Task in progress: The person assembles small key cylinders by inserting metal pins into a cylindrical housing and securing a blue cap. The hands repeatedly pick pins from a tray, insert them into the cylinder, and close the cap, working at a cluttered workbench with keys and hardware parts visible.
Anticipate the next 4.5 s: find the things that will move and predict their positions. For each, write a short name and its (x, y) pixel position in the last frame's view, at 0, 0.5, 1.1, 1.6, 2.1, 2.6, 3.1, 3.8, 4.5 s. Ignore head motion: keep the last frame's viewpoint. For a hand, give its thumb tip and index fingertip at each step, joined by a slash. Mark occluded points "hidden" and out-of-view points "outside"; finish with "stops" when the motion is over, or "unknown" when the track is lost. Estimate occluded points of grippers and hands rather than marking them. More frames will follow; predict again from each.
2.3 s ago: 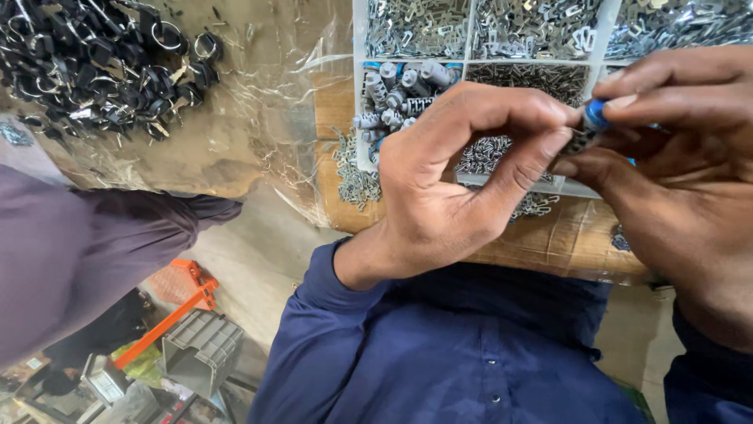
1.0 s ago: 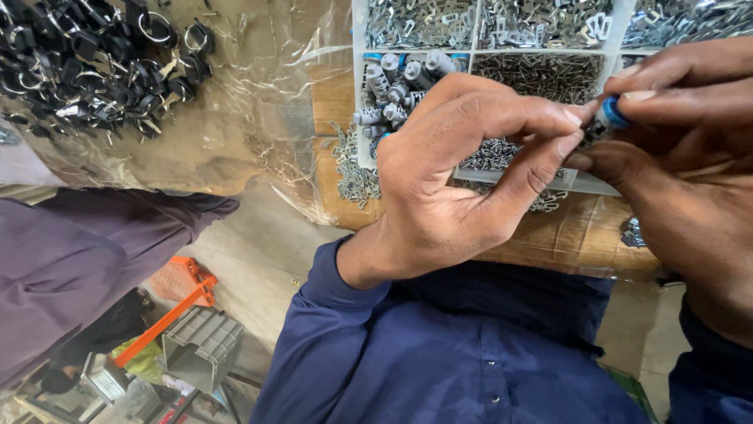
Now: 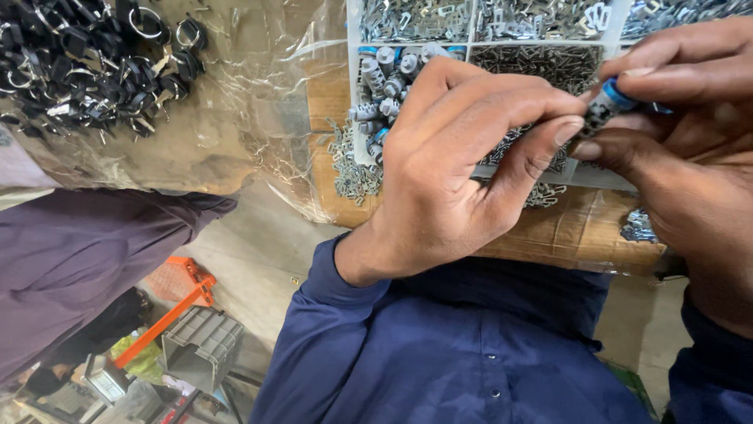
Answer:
grey lock cylinder with blue cap: (605, 106) (599, 115) (594, 117) (602, 108) (592, 120) (621, 87) (606, 115) (615, 96) (602, 115)
left hand: (570, 128)/(562, 112) (567, 126)/(556, 114) (574, 140)/(568, 110) (558, 119)/(556, 112) (559, 133)/(569, 118) (557, 107)/(555, 89) (573, 124)/(573, 106) (562, 110)/(556, 98) (562, 123)/(552, 110)
right hand: (593, 125)/(645, 80) (593, 132)/(632, 91) (588, 137)/(619, 108) (601, 126)/(640, 81) (589, 140)/(618, 104) (601, 118)/(653, 64) (593, 127)/(633, 89) (599, 125)/(648, 67) (590, 133)/(632, 88)

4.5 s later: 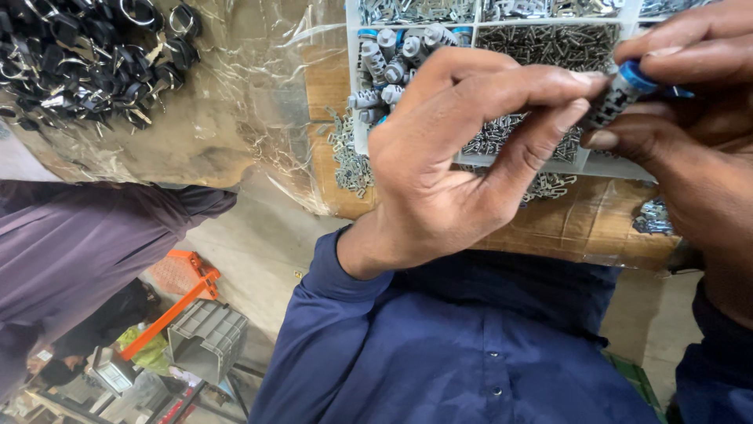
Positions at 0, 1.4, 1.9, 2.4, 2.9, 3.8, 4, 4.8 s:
grey lock cylinder with blue cap: (616, 95) (626, 80) (631, 81) (626, 81) (629, 96) (624, 76) (623, 92) (634, 92)
left hand: (572, 106)/(561, 93) (561, 116)/(563, 90) (547, 85)/(555, 53) (563, 90)/(561, 67) (593, 112)/(585, 96) (582, 100)/(566, 81) (580, 104)/(563, 84) (570, 111)/(568, 86)
right hand: (603, 115)/(650, 66) (606, 114)/(646, 55) (611, 112)/(657, 60) (608, 116)/(654, 69) (592, 120)/(644, 87) (612, 109)/(665, 70) (599, 119)/(656, 90) (587, 110)/(625, 90)

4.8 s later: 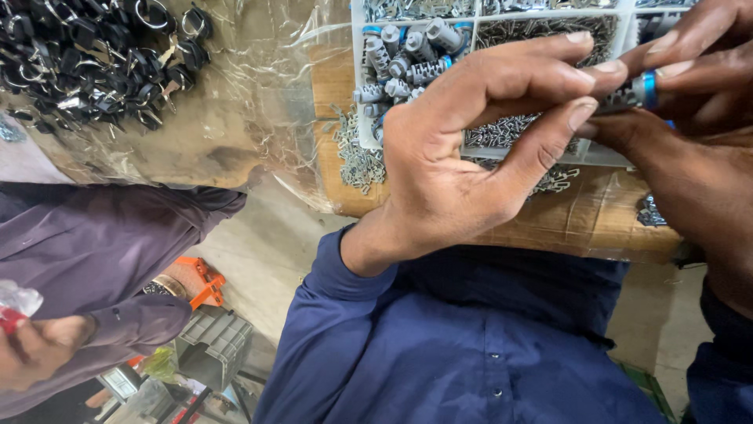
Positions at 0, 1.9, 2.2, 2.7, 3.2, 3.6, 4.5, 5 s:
grey lock cylinder with blue cap: (632, 93) (647, 289) (721, 281) outside (665, 293) (631, 313) (551, 275) (522, 326)
black-headed keys on a ring: hidden hidden hidden (690, 236) (706, 238) stops
left hand: (566, 108)/(562, 83) outside (533, 304)/(564, 299) (619, 223)/(649, 212) (513, 253)/(542, 230) (589, 250)/(621, 202) (515, 289)/(548, 287) (517, 323)/(518, 301)
right hand: (587, 111)/(622, 91) (632, 308)/(668, 288) (699, 306)/outside (704, 191)/outside (638, 305)/(695, 286) (607, 321)/(651, 301) (544, 297)/(557, 263) (527, 328)/(522, 297)

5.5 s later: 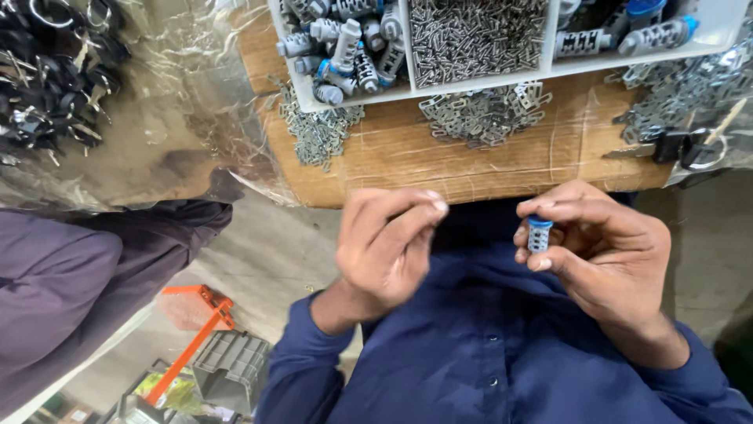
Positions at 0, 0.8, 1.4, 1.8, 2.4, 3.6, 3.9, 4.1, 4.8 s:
grey lock cylinder with blue cap: (539, 234) (614, 241) (607, 250) (591, 237) (536, 239) (578, 228) (525, 236) (509, 241) (502, 237)
left hand: (451, 211)/(458, 205) (583, 180)/(562, 115) (541, 173)/(541, 120) (510, 203)/(521, 181) (522, 256)/(550, 244) (547, 245)/(568, 234) (493, 268)/(516, 244) (458, 241)/(441, 206) (410, 204)/(375, 163)
right hand: (533, 253)/(541, 211) (595, 263)/(619, 226) (588, 262)/(614, 231) (576, 252)/(599, 217) (538, 258)/(547, 218) (573, 248)/(588, 212) (529, 256)/(531, 226) (512, 264)/(509, 229) (500, 257)/(502, 223)

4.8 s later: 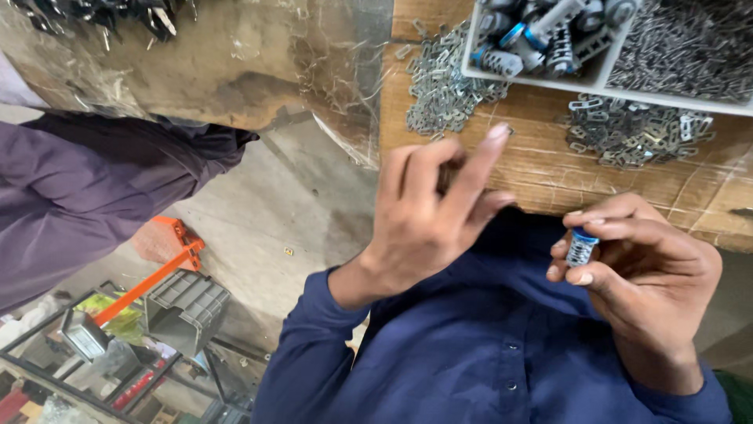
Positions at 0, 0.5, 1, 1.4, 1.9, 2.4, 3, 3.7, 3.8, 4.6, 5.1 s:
grey lock cylinder with blue cap: (581, 247) (603, 242) (554, 268) (619, 247) (618, 231) (624, 245) (592, 243) (735, 308) outside (641, 224) hidden
black-headed keys on a ring: outside outside outside outside outside outside outside outside outside (531, 212) hidden
left hand: (504, 190)/(493, 135) (502, 217)/(512, 208) (570, 286)/(593, 262) (486, 205)/(497, 182) (505, 194)/(526, 187) (475, 180)/(472, 158) (567, 254)/(586, 254) (721, 301)/outside outside (622, 244)/(634, 215) outside
right hand: (571, 267)/(587, 233) (589, 261)/(618, 220) (558, 274)/(566, 247) (605, 259)/(631, 221) (602, 247)/(631, 206) (608, 258)/(638, 221) (589, 259)/(613, 218) (747, 331)/(748, 299) outside (647, 225)/(640, 209) outside

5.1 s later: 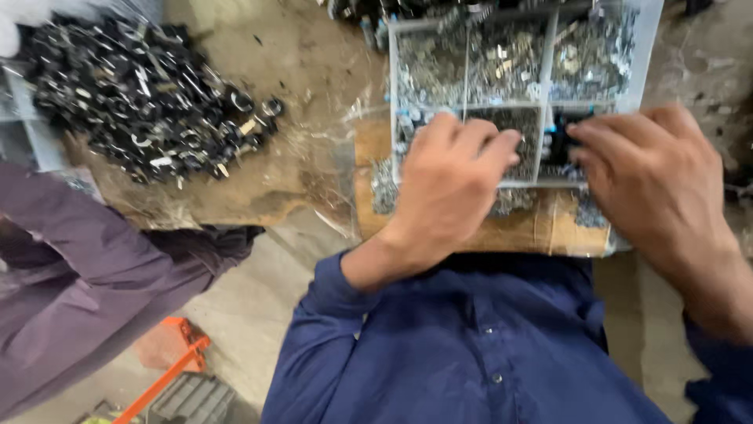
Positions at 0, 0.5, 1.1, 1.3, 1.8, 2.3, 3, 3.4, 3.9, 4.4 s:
grey lock cylinder with blue cap: hidden (544, 130) (547, 135) (542, 143) (537, 154) (534, 154) (535, 140) (533, 145) (539, 150) (540, 143)
left hand: (503, 152)/(497, 131) (493, 153)/(489, 143) (505, 144)/(504, 133) (514, 153)/(511, 143) (526, 151)/(519, 144) (524, 161)/(518, 152) (511, 147)/(509, 138) (508, 151)/(508, 141) (523, 148)/(513, 144) (519, 150)/(512, 139)
right hand: (583, 154)/(579, 134) (545, 140)/(552, 109) (535, 151)/(556, 120) (534, 159)/(555, 130) (524, 163)/(548, 146) (523, 162)/(545, 145) (531, 154)/(547, 130) (524, 159)/(546, 133) (529, 159)/(549, 145) (534, 152)/(552, 133)

